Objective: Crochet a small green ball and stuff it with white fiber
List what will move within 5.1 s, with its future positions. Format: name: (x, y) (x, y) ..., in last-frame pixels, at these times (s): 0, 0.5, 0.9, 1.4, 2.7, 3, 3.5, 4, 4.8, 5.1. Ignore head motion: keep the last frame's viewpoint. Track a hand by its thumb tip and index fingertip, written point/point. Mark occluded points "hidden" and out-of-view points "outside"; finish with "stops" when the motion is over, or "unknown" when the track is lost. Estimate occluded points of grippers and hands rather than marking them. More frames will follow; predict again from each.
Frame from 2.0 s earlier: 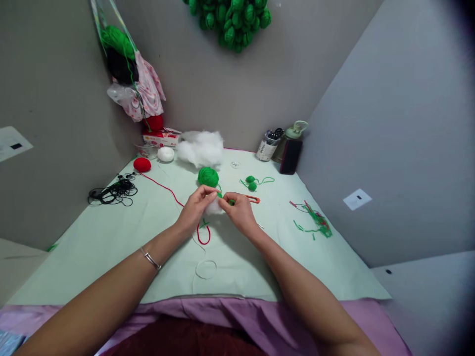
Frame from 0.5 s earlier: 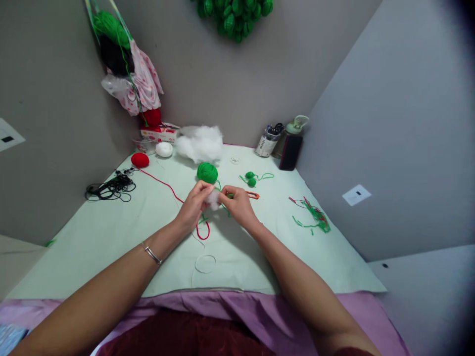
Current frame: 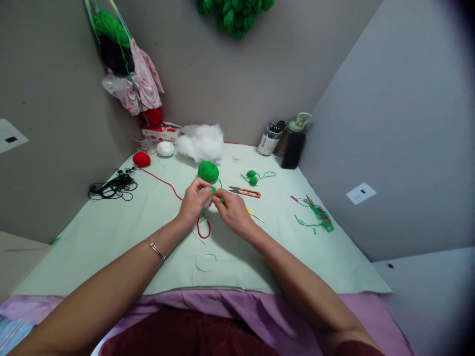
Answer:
right hand: (214, 198)/(212, 204) (221, 191)/(223, 188) (217, 196)/(221, 203) (218, 196)/(223, 201) (215, 195)/(215, 202) (213, 194)/(216, 202) (217, 189)/(224, 199) (215, 193)/(219, 200) stops

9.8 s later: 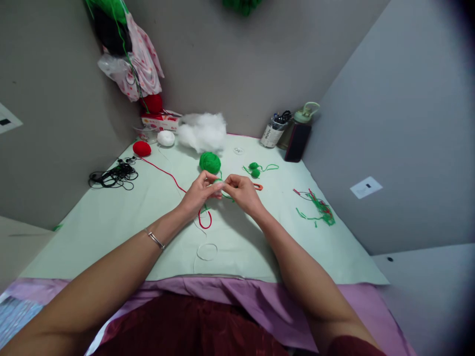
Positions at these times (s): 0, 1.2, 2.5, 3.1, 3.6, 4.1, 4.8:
left hand: (224, 182)/(216, 180) (219, 186)/(214, 180) (221, 186)/(219, 182) (218, 178)/(222, 176) (217, 182)/(219, 177) stops
right hand: (221, 184)/(228, 191) (220, 180)/(225, 183) (217, 181)/(218, 196) (217, 180)/(222, 195) (216, 183)/(215, 194) (217, 180)/(218, 195) (213, 190)/(209, 196)

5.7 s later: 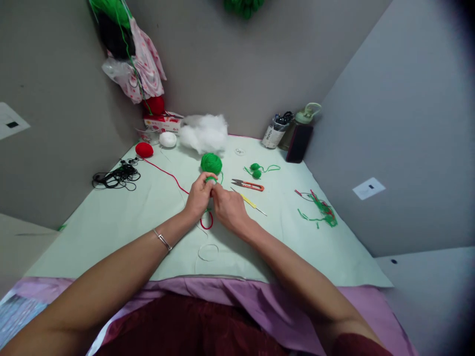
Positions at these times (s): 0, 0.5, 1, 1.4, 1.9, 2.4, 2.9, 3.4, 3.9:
yellow crochet hook: (249, 202) (249, 202) (242, 196) (241, 199) (236, 204) (236, 204) (232, 205) (239, 200) (229, 187)
left hand: (217, 182)/(216, 179) (210, 175)/(210, 173) (209, 179)/(210, 174) (215, 183)/(219, 178) (215, 184)/(219, 178) (216, 183)/(220, 182) (213, 183)/(218, 181) (211, 175)/(215, 175) (212, 175)/(217, 175)
right hand: (215, 195)/(209, 194) (212, 192)/(210, 200) (245, 197)/(239, 196) (233, 182)/(229, 191) (223, 192)/(219, 198) (220, 188)/(218, 196) (217, 190)/(215, 199) (224, 185)/(219, 191) (227, 191)/(224, 186)

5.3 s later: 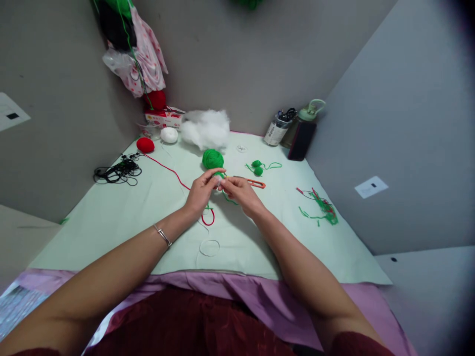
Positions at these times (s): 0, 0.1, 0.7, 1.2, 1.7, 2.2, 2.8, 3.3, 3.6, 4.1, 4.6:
small green crochet piece: (220, 176) (220, 176) (222, 176) (219, 176) (221, 176) (222, 176) (218, 180) (220, 179) (217, 179) (212, 171) (214, 174)
small tuft of white fiber: (220, 183) (220, 183) (219, 182) (218, 182) (222, 184) (222, 182) (222, 183) (222, 184) (219, 181) (214, 176) (214, 180)
left hand: (220, 176)/(225, 173) (220, 177)/(226, 173) (222, 177)/(226, 172) (220, 176)/(223, 174) (225, 178)/(224, 173) (224, 179)/(220, 176) (221, 180)/(214, 178) (226, 180)/(218, 177) (224, 180)/(216, 176) (218, 172)/(214, 167) (219, 177)/(215, 171)
right hand: (218, 179)/(219, 190) (218, 178)/(220, 190) (221, 179)/(226, 189) (218, 180)/(224, 191) (225, 179)/(228, 189) (222, 178)/(228, 188) (220, 186)/(221, 191) (223, 181)/(226, 189) (221, 184)/(221, 191) (225, 183)/(223, 188) (234, 188)/(230, 179)

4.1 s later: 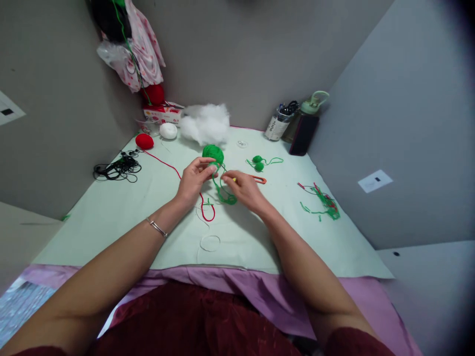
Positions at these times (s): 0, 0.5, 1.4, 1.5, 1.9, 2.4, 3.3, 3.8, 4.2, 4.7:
small tuft of white fiber: (214, 171) (214, 176) (216, 176) (217, 177) (220, 179) hidden hidden hidden (215, 166) (221, 174)
yellow crochet hook: (235, 180) (232, 178) (238, 188) (240, 193) (236, 196) (239, 190) (234, 197) hidden hidden hidden
left hand: (218, 168)/(214, 163) (220, 173)/(215, 167) (218, 170)/(221, 165) (220, 172)/(221, 165) (220, 175)/(223, 168) (219, 177)/(223, 170) (217, 172)/(221, 168) (215, 166)/(220, 161) (216, 166)/(215, 161) (220, 172)/(221, 165)
right hand: (225, 178)/(224, 184) (235, 184)/(231, 175) (229, 173)/(221, 178) (228, 172)/(220, 181) (221, 180)/(217, 189) (225, 179)/(221, 187) (217, 188)/(211, 198) (227, 182)/(224, 179) (221, 172)/(222, 182) (223, 171)/(226, 179)

